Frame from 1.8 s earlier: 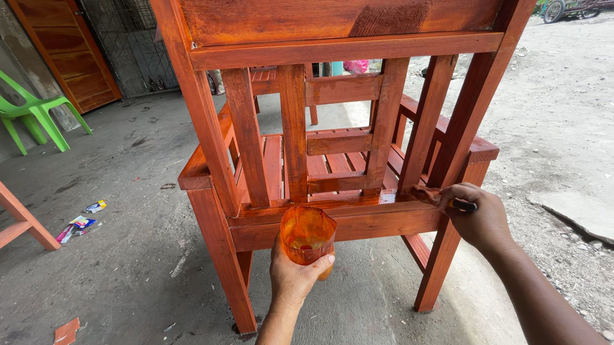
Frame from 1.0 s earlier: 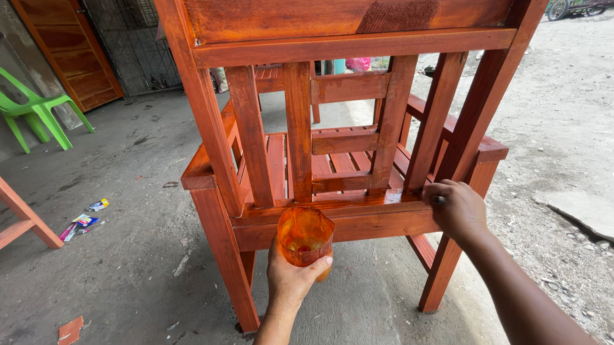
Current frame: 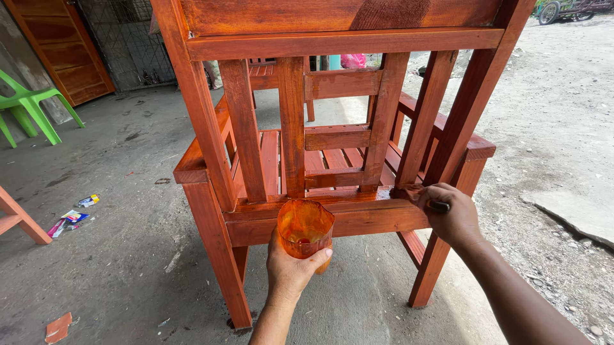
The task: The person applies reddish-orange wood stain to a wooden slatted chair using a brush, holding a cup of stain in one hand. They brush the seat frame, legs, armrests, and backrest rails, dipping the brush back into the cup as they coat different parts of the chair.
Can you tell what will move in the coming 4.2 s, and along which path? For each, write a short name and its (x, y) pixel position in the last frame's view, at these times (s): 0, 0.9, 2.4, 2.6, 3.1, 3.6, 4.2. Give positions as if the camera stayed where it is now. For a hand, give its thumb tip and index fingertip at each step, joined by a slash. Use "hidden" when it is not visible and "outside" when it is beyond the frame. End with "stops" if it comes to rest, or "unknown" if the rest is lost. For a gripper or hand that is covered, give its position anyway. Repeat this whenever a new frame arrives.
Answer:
orange-stained plastic cup: (305, 230) (320, 229) (323, 225) (327, 224) (325, 223) (325, 223) (339, 224)
cloth-wrapped paintbrush with black and yellow handle: (420, 198) (469, 188) (485, 178) (511, 177) (506, 179) (484, 192) (485, 209)
left hand: (330, 251)/(291, 221) (344, 252)/(305, 219) (347, 248)/(310, 215) (350, 246)/(313, 214) (348, 246)/(312, 215) (348, 245)/(312, 213) (361, 248)/(327, 214)
right hand: (420, 202)/(418, 205) (459, 191)/(468, 196) (480, 184)/(485, 193) (500, 177)/(505, 192) (494, 181)/(498, 191) (478, 198)/(487, 205) (500, 220)/(505, 222)

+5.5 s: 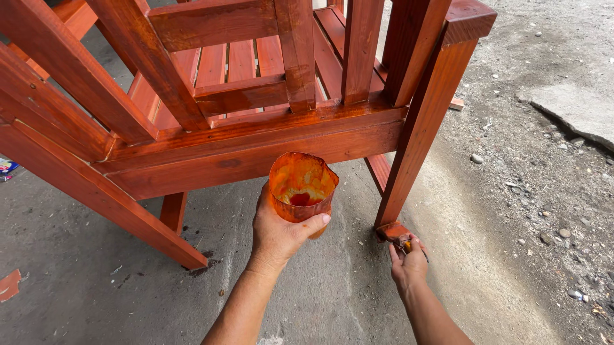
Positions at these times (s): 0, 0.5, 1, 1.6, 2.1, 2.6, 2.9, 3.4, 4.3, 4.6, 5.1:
orange-stained plastic cup: (302, 188) (305, 174) (283, 171) (281, 177) (286, 174) (181, 199) (96, 225) (124, 209) (123, 213) (89, 226) (70, 231)
cloth-wrapped paintbrush with black and yellow handle: (400, 241) (445, 148) (449, 102) (397, 188) (406, 164) (287, 173) (178, 196) (253, 169) (298, 163) (197, 192) (133, 165)
left hand: (327, 218)/(292, 178) (333, 204)/(293, 161) (314, 201)/(271, 157) (310, 207)/(268, 166) (314, 205)/(273, 164) (216, 223)/(167, 189) (138, 240)/(81, 218) (164, 223)/(105, 202) (162, 224)/(100, 208) (130, 234)/(67, 226) (114, 235)/(53, 231)
right hand: (417, 233)/(414, 230) (479, 140)/(463, 143) (439, 120)/(443, 116) (388, 208)/(388, 203) (400, 169)/(402, 169) (279, 184)/(280, 181) (175, 212)/(170, 210) (254, 184)/(253, 182) (283, 175)/(289, 178) (188, 214)/(189, 213) (139, 170)/(133, 168)

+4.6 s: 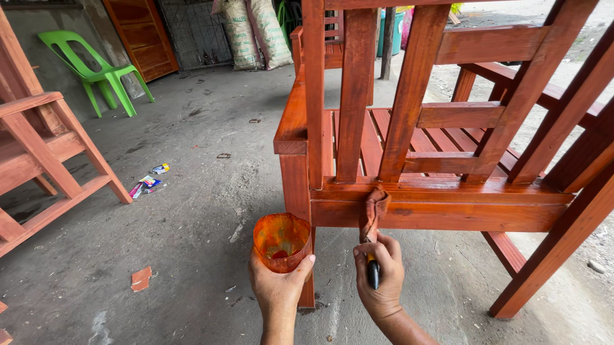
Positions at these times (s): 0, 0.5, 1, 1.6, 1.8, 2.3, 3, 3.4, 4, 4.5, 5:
orange-stained plastic cup: (282, 242) (268, 243) (275, 244) (270, 261) (271, 264) (282, 258) (256, 256) (255, 263) (251, 252) (251, 247) (254, 245)
cloth-wrapped paintbrush with black and yellow handle: (371, 234) (340, 202) (351, 226) (356, 298) (338, 307) (348, 262) (320, 275) (315, 317) (308, 259) (304, 182) (313, 182)
left hand: (311, 256)/(265, 239) (299, 254)/(255, 240) (303, 257)/(260, 239) (294, 274)/(258, 257) (297, 278)/(260, 259) (306, 273)/(270, 253) (282, 268)/(245, 254) (279, 275)/(243, 260) (279, 261)/(241, 250) (282, 256)/(238, 243) (284, 254)/(241, 242)
right hand: (359, 251)/(363, 250) (342, 207)/(341, 205) (358, 237)/(363, 237) (363, 298)/(366, 296) (342, 303)/(342, 302) (365, 260)/(362, 257) (330, 288)/(324, 286) (321, 327)/(315, 330) (320, 275)/(313, 269) (317, 206)/(304, 200) (318, 218)/(312, 211)

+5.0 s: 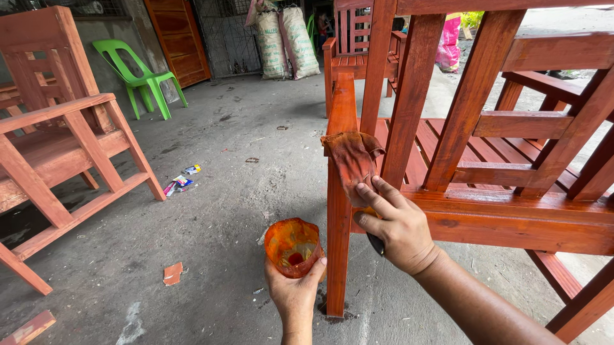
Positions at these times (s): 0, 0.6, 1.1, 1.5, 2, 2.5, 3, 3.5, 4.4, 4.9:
orange-stained plastic cup: (293, 247) (290, 248) (277, 248) (289, 251) (288, 263) (294, 259) (298, 248) (303, 248) (348, 241) (311, 244)
cloth-wrapped paintbrush with black and yellow handle: (361, 187) (354, 284) (352, 193) (348, 250) (343, 326) (353, 306) (394, 179) (383, 246) outside (425, 263)
left hand: (323, 259)/(280, 244) (320, 259)/(277, 246) (308, 258)/(264, 244) (318, 262)/(275, 249) (314, 275)/(271, 262) (320, 268)/(283, 256) (327, 259)/(285, 244) (331, 259)/(289, 243) (380, 254)/(334, 233) (340, 253)/(296, 240)
right hand: (365, 223)/(359, 216) (361, 316)/(353, 310) (354, 226)/(348, 226) (348, 287)/(346, 287) outside (365, 320)/(356, 319) (407, 203)/(400, 197) (384, 259)/(388, 256) outside (412, 274)/(416, 273)

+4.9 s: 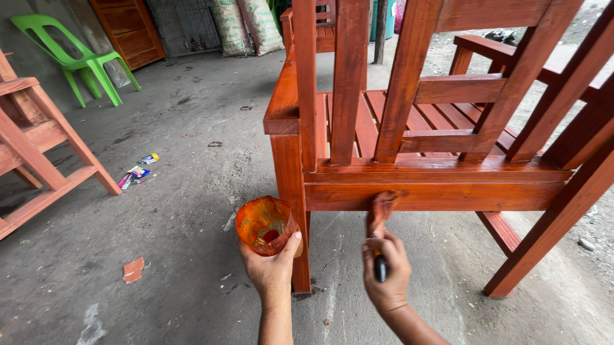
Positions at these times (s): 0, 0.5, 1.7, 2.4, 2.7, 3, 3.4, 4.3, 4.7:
orange-stained plastic cup: (266, 226) (278, 221) (282, 222) (272, 225) (268, 228) (269, 229) (271, 225) (290, 220) (339, 217)
cloth-wrapped paintbrush with black and yellow handle: (378, 234) (368, 230) (405, 229) (330, 233) (342, 210) (337, 236) (342, 252) (342, 239) (487, 237)
left hand: (296, 232)/(250, 223) (310, 230)/(265, 217) (313, 232)/(269, 216) (301, 234)/(258, 222) (296, 236)/(255, 223) (297, 239)/(255, 227) (301, 236)/(258, 223) (320, 230)/(275, 215) (368, 231)/(326, 211)
right hand: (366, 245)/(370, 244) (375, 244)/(375, 239) (391, 238)/(396, 237) (329, 245)/(328, 243) (345, 229)/(348, 226) (341, 251)/(343, 250) (345, 261)/(342, 261) (339, 246)/(341, 244) (488, 245)/(492, 244)

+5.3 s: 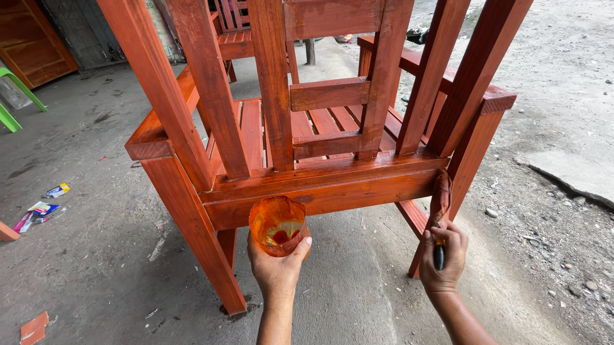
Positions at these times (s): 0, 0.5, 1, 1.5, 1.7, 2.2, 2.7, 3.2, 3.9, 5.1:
orange-stained plastic cup: (278, 226) (262, 228) (215, 239) (175, 248) (187, 244) (230, 233) (219, 235) (241, 232) (300, 239) (286, 235)
cloth-wrapped paintbrush with black and yellow handle: (439, 218) (449, 209) (339, 216) (235, 232) (256, 205) (418, 185) (311, 174) (339, 176) (315, 240) (326, 174)
left hand: (307, 239)/(262, 221) (294, 240)/(249, 222) (248, 245)/(199, 232) (211, 251)/(163, 247) (225, 246)/(177, 241) (265, 243)/(217, 228) (255, 244)/(204, 232) (273, 242)/(227, 227) (325, 263)/(276, 227) (312, 255)/(274, 226)
right hand: (426, 232)/(436, 232) (438, 223)/(443, 228) (327, 228)/(334, 230) (235, 250)/(238, 247) (260, 219)/(263, 218) (413, 192)/(417, 195) (298, 187)/(307, 186) (341, 187)/(345, 186) (325, 250)/(313, 245) (331, 188)/(331, 184)

